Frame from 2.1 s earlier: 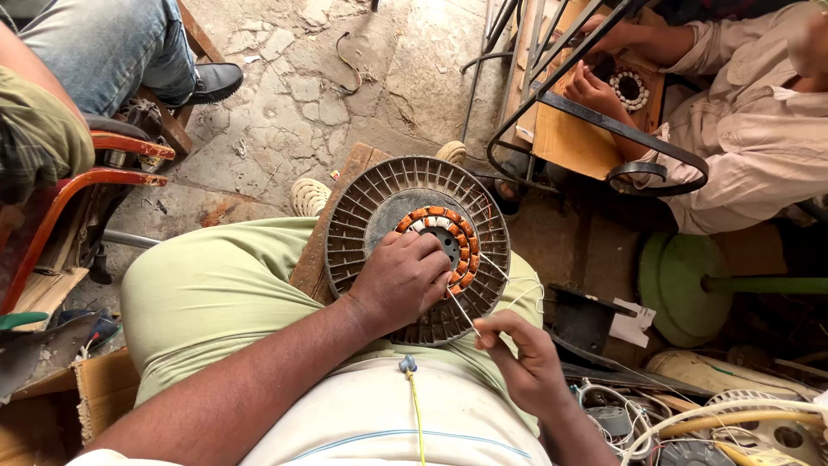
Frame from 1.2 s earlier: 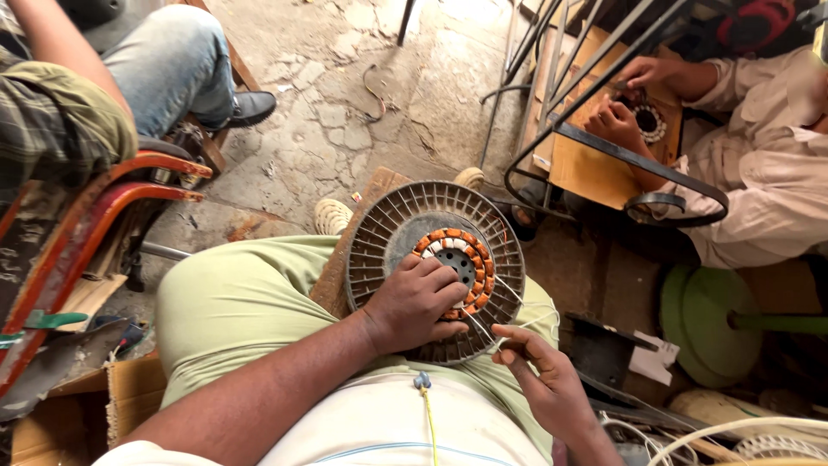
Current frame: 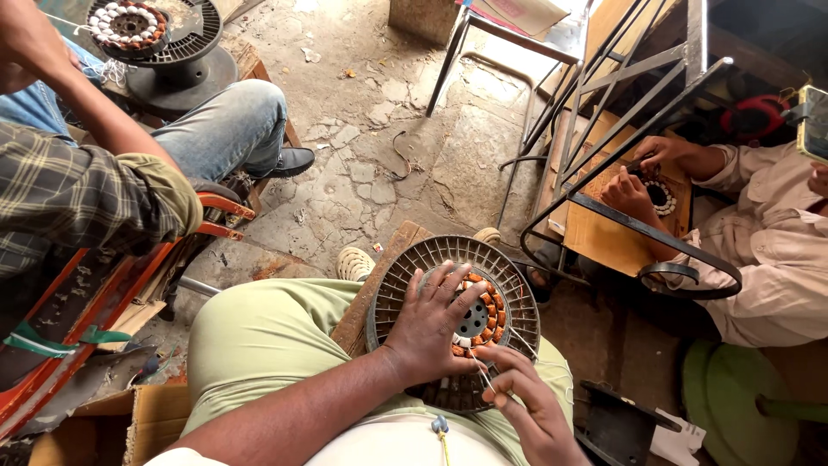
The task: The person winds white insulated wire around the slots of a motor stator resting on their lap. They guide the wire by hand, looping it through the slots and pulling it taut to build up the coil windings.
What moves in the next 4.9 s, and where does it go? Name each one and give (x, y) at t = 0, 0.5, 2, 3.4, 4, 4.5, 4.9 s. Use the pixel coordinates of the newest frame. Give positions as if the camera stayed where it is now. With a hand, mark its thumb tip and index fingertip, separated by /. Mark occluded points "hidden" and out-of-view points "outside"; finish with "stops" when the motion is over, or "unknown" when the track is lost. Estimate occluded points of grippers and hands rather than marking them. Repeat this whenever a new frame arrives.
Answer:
white insulated wire: (485, 375) (492, 384) (470, 358) (468, 367) stops
copper-wound motor stator: (466, 315) (468, 313) (466, 303) stops
left hand: (478, 367)/(483, 284) (478, 364)/(483, 280) (462, 350)/(486, 259) (461, 333)/(479, 253) (457, 329)/(479, 257) (454, 321)/(477, 252) (466, 316)/(476, 252)
right hand: (499, 398)/(492, 402) (504, 369)/(494, 371) (477, 368)/(464, 371) stops

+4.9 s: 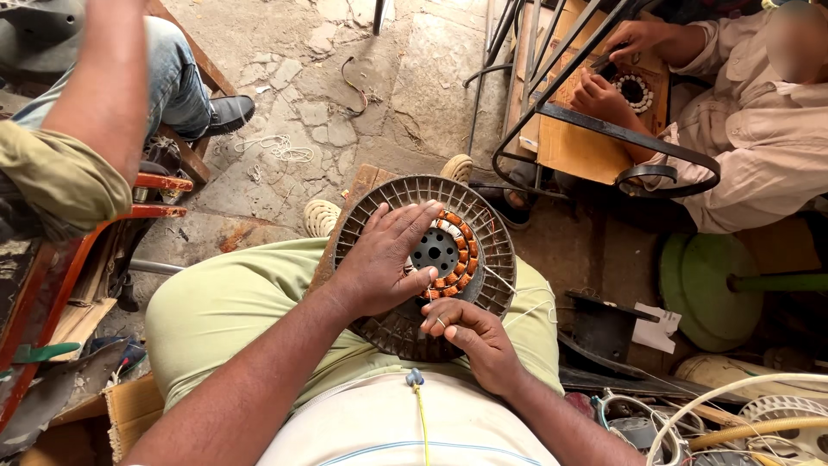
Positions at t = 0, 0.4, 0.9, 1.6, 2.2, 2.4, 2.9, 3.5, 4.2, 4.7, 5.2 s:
white insulated wire: (440, 322) (438, 327) (456, 330) (471, 316) (467, 323) (465, 325) (436, 322) (447, 321) (458, 325) (460, 324) (460, 332)
left hand: (436, 274)/(437, 204) (437, 285)/(439, 204) (433, 288)/(443, 209) (433, 288)/(439, 211) (419, 292)/(440, 208) (433, 311)/(440, 207) (430, 306)/(443, 209) (431, 309)/(437, 206) (425, 306)/(441, 211) (423, 305)/(442, 210) (430, 269)/(429, 216)
right hand: (449, 330)/(438, 336) (446, 337)/(433, 338) (463, 323)/(451, 323) (485, 285)/(472, 280) (485, 296)/(474, 296) (479, 305)/(465, 306) (442, 332)/(437, 336) (458, 342)/(451, 343) (499, 289)/(504, 268) (479, 248)/(488, 228) (494, 271)/(487, 259)

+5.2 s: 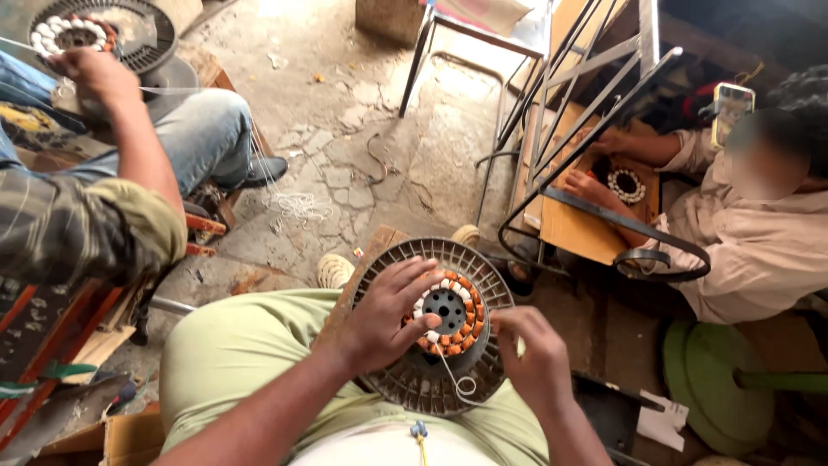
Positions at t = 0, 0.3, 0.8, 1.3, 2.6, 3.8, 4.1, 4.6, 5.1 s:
left hand: (441, 319)/(442, 269) (437, 348)/(445, 336) (449, 405)/(451, 393) (454, 386)/(450, 381) (459, 395)/(460, 384) (458, 388)/(449, 377) (459, 393)/(448, 374) (433, 368)/(437, 314) (432, 366)/(435, 306)
right hand: (500, 326)/(494, 314) (475, 392)/(461, 377) (499, 378)/(508, 365) (529, 380)/(547, 372) (464, 422)/(477, 406) (464, 415)/(469, 407) (496, 390)/(497, 387) (500, 331)/(503, 326) (479, 320)/(483, 315)

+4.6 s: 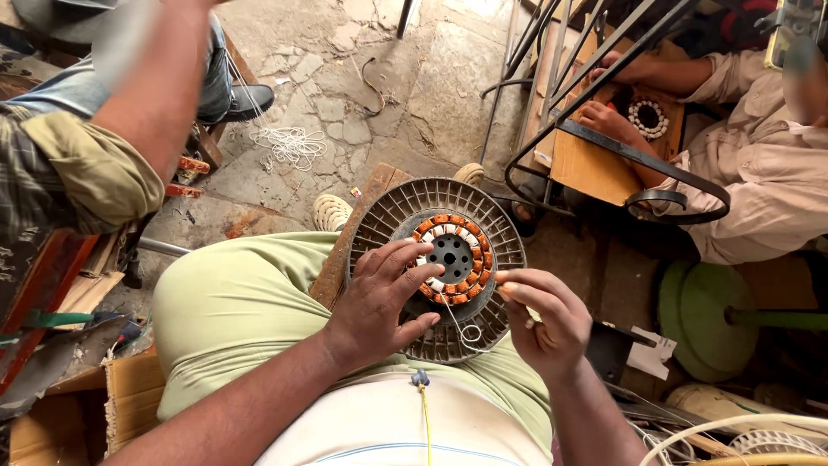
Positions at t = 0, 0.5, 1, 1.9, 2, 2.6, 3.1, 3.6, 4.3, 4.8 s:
white insulated wire: (471, 334) (470, 336) (471, 336) (472, 336) (472, 336) (472, 336) (471, 336) (471, 330) (523, 265) (465, 271)
left hand: (433, 323)/(438, 270) (432, 321)/(437, 261) (431, 320)/(436, 261) (433, 317)/(436, 262) (433, 317)/(436, 262) (432, 316)/(434, 266) (429, 306)/(431, 290) (435, 309)/(436, 298) (378, 325)/(384, 330) (355, 322)/(362, 328)
right hand: (505, 289)/(509, 284) (483, 277)/(488, 272) (480, 289)/(485, 284) (478, 291)/(484, 288) (479, 284)/(486, 277) (474, 274)/(479, 266) (459, 275)/(460, 268) (465, 272)/(461, 260) (693, 225)/(715, 215) (444, 331)/(455, 321)

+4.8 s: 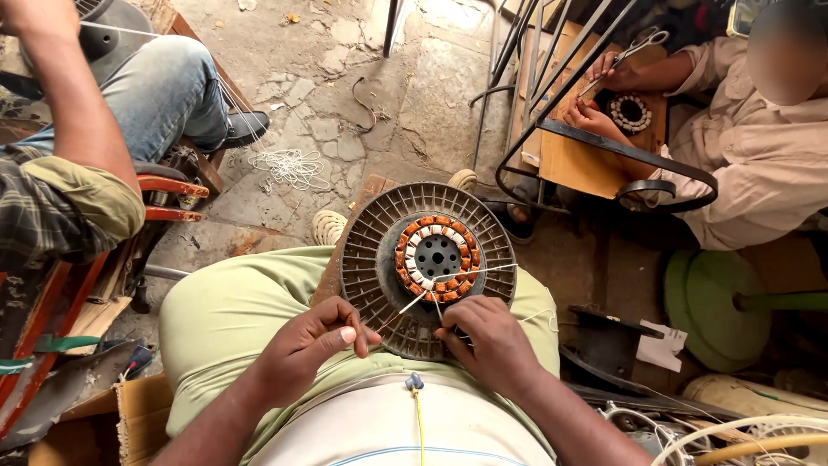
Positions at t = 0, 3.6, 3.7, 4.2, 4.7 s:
white insulated wire: (455, 274) (378, 285) (375, 285) (419, 300) (416, 302)
left hand: (350, 332)/(359, 337) (81, 268)/(83, 264) (209, 263)/(213, 254) (404, 312)/(402, 310) (402, 309)/(399, 307)
right hand: (441, 335)/(450, 325) (633, 302)/(647, 287) (575, 287)/(582, 272) (439, 308)/(437, 281) (438, 310)/(436, 284)

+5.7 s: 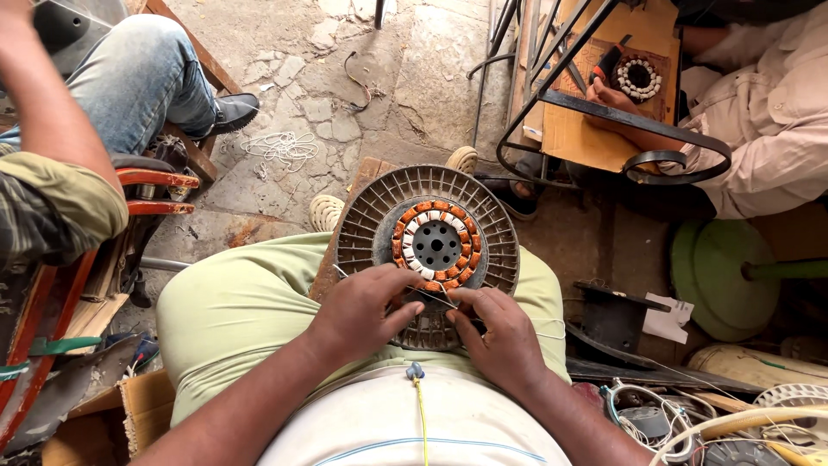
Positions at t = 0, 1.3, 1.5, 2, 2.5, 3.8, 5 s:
white insulated wire: (433, 296) (434, 307) (437, 311) (431, 306) (429, 303) (455, 311) (450, 319)
left hand: (419, 310)/(419, 282) (422, 300)/(419, 264) (420, 300)/(418, 266) (421, 298)/(420, 266) (421, 298)/(421, 268) (438, 316)/(457, 293) (461, 359)/(457, 349)
right hand: (451, 317)/(453, 295) (445, 334)/(437, 327) (451, 327)/(444, 329) (446, 325)/(437, 330) (441, 331)/(434, 333) (440, 364)/(431, 368) (498, 341)/(497, 333)

